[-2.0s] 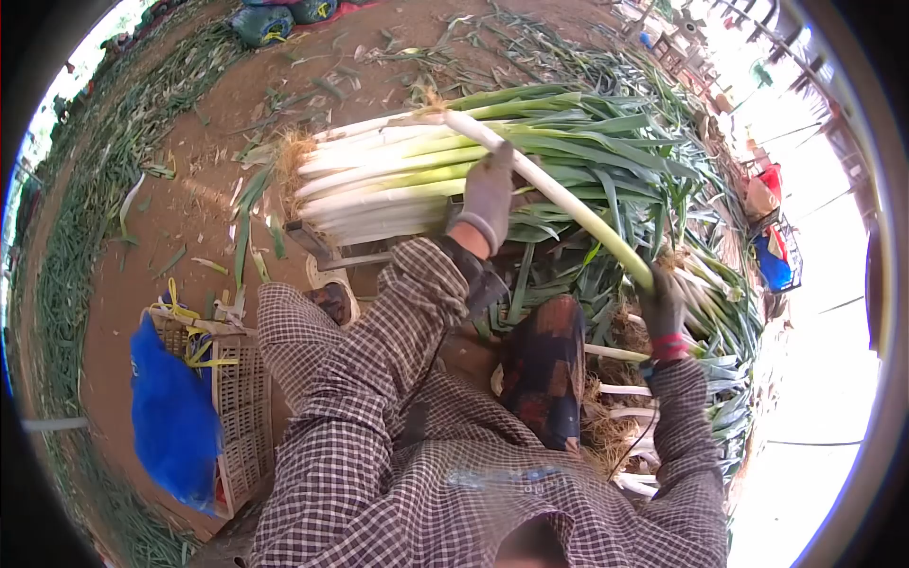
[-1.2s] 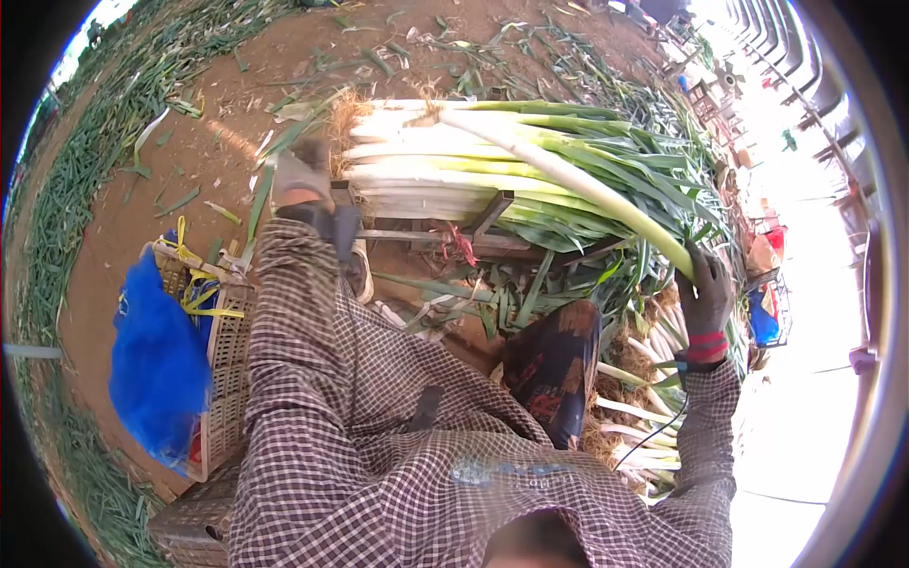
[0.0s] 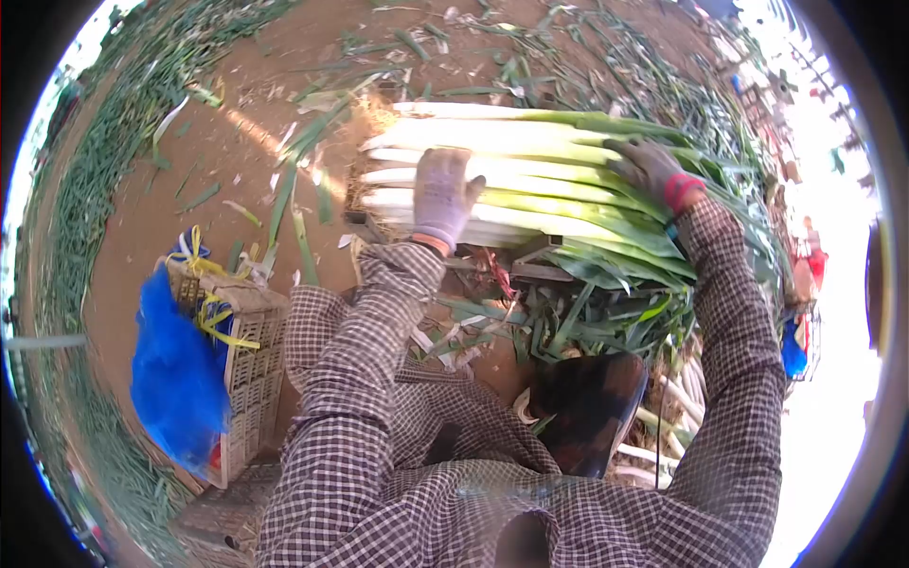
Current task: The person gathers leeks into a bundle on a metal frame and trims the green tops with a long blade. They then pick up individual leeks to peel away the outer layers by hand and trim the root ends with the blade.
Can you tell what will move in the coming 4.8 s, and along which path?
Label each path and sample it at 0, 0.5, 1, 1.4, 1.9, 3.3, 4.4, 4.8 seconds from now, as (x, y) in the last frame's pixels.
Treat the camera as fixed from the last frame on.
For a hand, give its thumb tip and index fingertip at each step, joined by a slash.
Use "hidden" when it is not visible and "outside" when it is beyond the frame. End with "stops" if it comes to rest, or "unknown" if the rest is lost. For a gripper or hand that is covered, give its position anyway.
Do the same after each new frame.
long leek with roots: (568, 151) (607, 160) hidden hidden hidden hidden hidden hidden
slender leek with roots: (662, 426) (662, 426) (662, 426) (662, 426) (640, 414) (804, 286) (587, 143) (592, 147)
left hand: (478, 179)/(470, 155) (472, 155)/(472, 141) (443, 145)/(438, 129) (446, 136)/(438, 122) (448, 133)/(437, 124) (820, 339)/(811, 319) (516, 159)/(513, 141) (454, 143)/(450, 134)
right hand: (615, 165)/(608, 141) (652, 182)/(656, 148) (799, 363)/(809, 348) (674, 465)/(675, 460) (646, 417)/(647, 412) (725, 349)/(763, 311) (647, 155)/(628, 126) (643, 166)/(632, 140)

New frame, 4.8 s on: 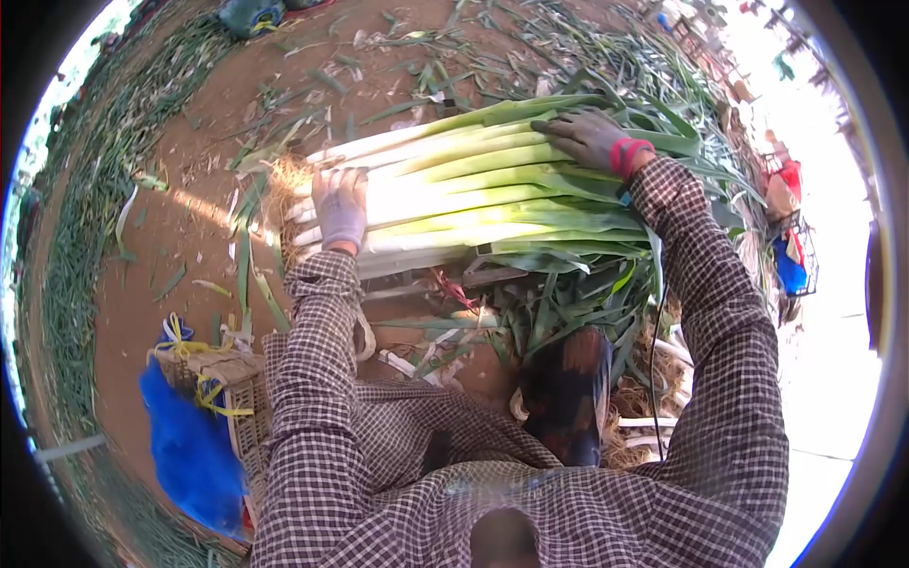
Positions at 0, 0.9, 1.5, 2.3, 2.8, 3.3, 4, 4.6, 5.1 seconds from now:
long leek with bushy roots: (682, 430) (682, 430) (682, 430) (703, 430) (804, 316) (538, 37) (470, 120) (529, 123) hidden
left hand: (364, 183)/(359, 174) (425, 147)/(432, 131) (416, 133)/(414, 115) (416, 136)/(416, 117) (411, 144)/(425, 128) (479, 156)/(465, 139) (386, 153)/(382, 154) (361, 167)/(357, 156) (343, 159)/(336, 154)
right hand: (555, 146)/(538, 122) (716, 165)/(728, 155) (696, 450)/(696, 442) (706, 438)/(711, 426) (793, 333)/(800, 324) (557, 51)/(537, 16) (451, 147)/(447, 129) (622, 130)/(628, 109) (769, 331)/(772, 330)

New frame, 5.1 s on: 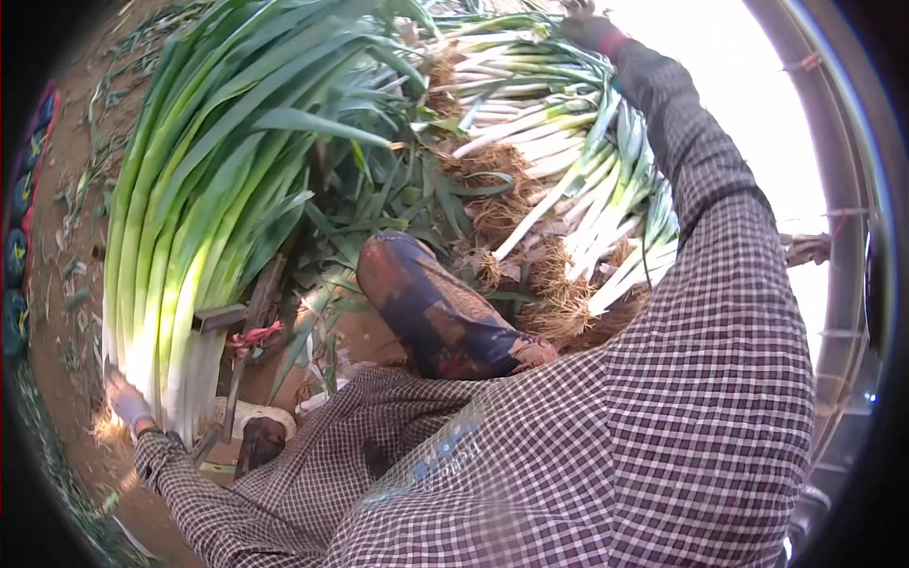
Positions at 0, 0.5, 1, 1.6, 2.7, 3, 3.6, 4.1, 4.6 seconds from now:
thick leek with roots: hidden (561, 139) (538, 118) (560, 145) (291, 221) (134, 24) (96, 256) (101, 266) hidden
left hand: (113, 368)/(111, 366) (107, 285)/(98, 279) (106, 289)/(94, 280) (106, 281)/(95, 275) (96, 320)/(120, 255) (106, 295)/(92, 291) (115, 303)/(108, 296) (112, 332)/(106, 321) (118, 247)/(111, 231)
right hand: (557, 34)/(560, 31) (560, 169)/(562, 166) (525, 133)/(512, 121) (545, 153)/(543, 142) (441, 182)/(408, 147) outside (112, 185)/(91, 202) (112, 202)/(110, 196) (123, 163)/(123, 147)

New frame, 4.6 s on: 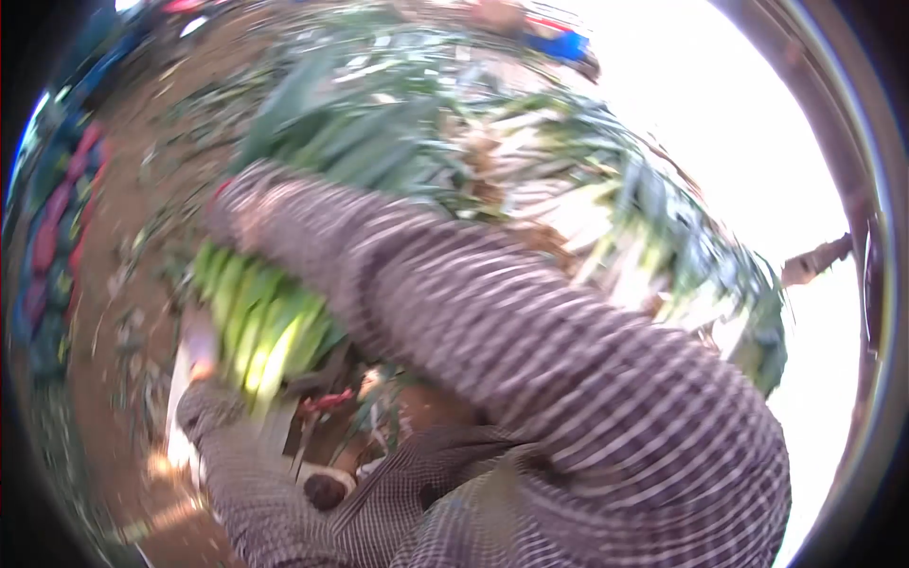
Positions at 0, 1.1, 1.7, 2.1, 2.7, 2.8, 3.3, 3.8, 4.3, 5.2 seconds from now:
long curved leek with roots: hidden (653, 262) (570, 245) (515, 278) (383, 314) (336, 337) (373, 414) (386, 413) (391, 389) (412, 356)
left hand: (202, 307)/(194, 291) (194, 267)/(175, 248) (532, 232)/(527, 228) (432, 270)/(425, 269) (464, 317)/(453, 305) (401, 327)/(395, 315) (180, 505)/(215, 449) (250, 496)/(265, 463) (425, 434)/(400, 428) (437, 374)/(425, 344)
right hand: (213, 235)/(210, 221) (643, 287)/(637, 273) (584, 240)/(583, 211) (576, 296)/(582, 250) (527, 342)/(504, 303) (525, 344)/(505, 308) (544, 321)/(526, 314) (529, 341)/(511, 325) (512, 333)/(490, 318) (528, 383)/(494, 367)

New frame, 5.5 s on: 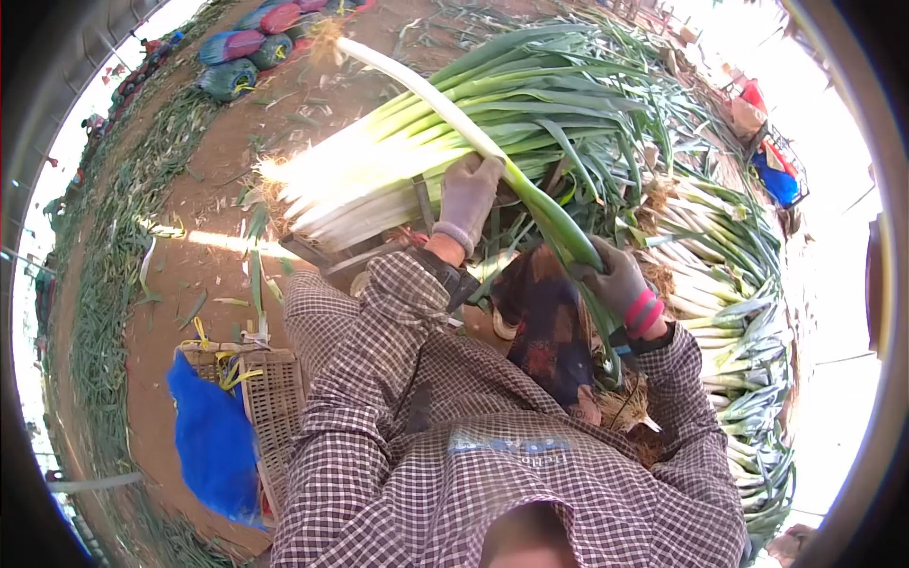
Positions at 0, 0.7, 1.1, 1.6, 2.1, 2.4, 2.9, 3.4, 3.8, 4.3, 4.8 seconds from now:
long curved leek with roots: (504, 168) (524, 176) (545, 188) (567, 193) (588, 174) (618, 190) (585, 204) (541, 177) (486, 135) outside (383, 68)
outer leek leaf: hidden hidden hidden hidden (634, 267) (653, 273) (694, 257) (295, 322) stops
left hand: (497, 160)/(503, 170) (511, 176)/(518, 164) (573, 240)/(572, 220) (586, 244)/(584, 231) (602, 231)/(605, 213) (625, 254)/(621, 232) (606, 237)/(600, 228) (564, 199)/(561, 194) (521, 156)/(517, 173) (391, 97)/(385, 98) (379, 118)/(369, 118)
right hand: (573, 265)/(576, 238) (580, 276)/(565, 263) (591, 234)/(582, 221) (568, 224)/(574, 217) (588, 194)/(588, 198) (609, 205)/(622, 207) (698, 171)/(696, 156) outside (513, 192)/(523, 142) outside (404, 62)/(390, 54)

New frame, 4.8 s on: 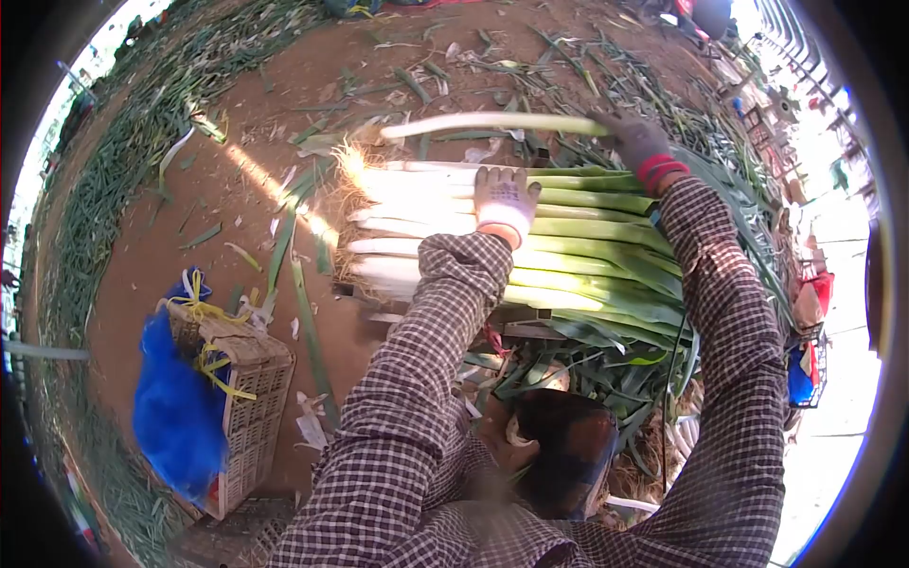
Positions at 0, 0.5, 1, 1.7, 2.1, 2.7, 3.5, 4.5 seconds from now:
long curved leek with roots: (575, 125) (558, 157) (551, 171) hidden hidden hidden hidden hidden
long leek with thick white stalk: hidden hidden hidden hidden (690, 549) (676, 562) (708, 567) (783, 433)
left hand: (535, 185)/(519, 170) (536, 187)/(518, 170) (505, 158)/(501, 144) (522, 169)/(522, 152) (512, 155)/(512, 142) (555, 157)/(546, 139) (684, 528)/(685, 512) (801, 409)/(794, 405)
right hand: (606, 137)/(595, 114) (606, 164)/(590, 138) (588, 183)/(576, 162) (645, 178)/(650, 164) (656, 453)/(660, 448) (646, 552)/(648, 545) (675, 537)/(700, 529) (707, 479)/(718, 452)

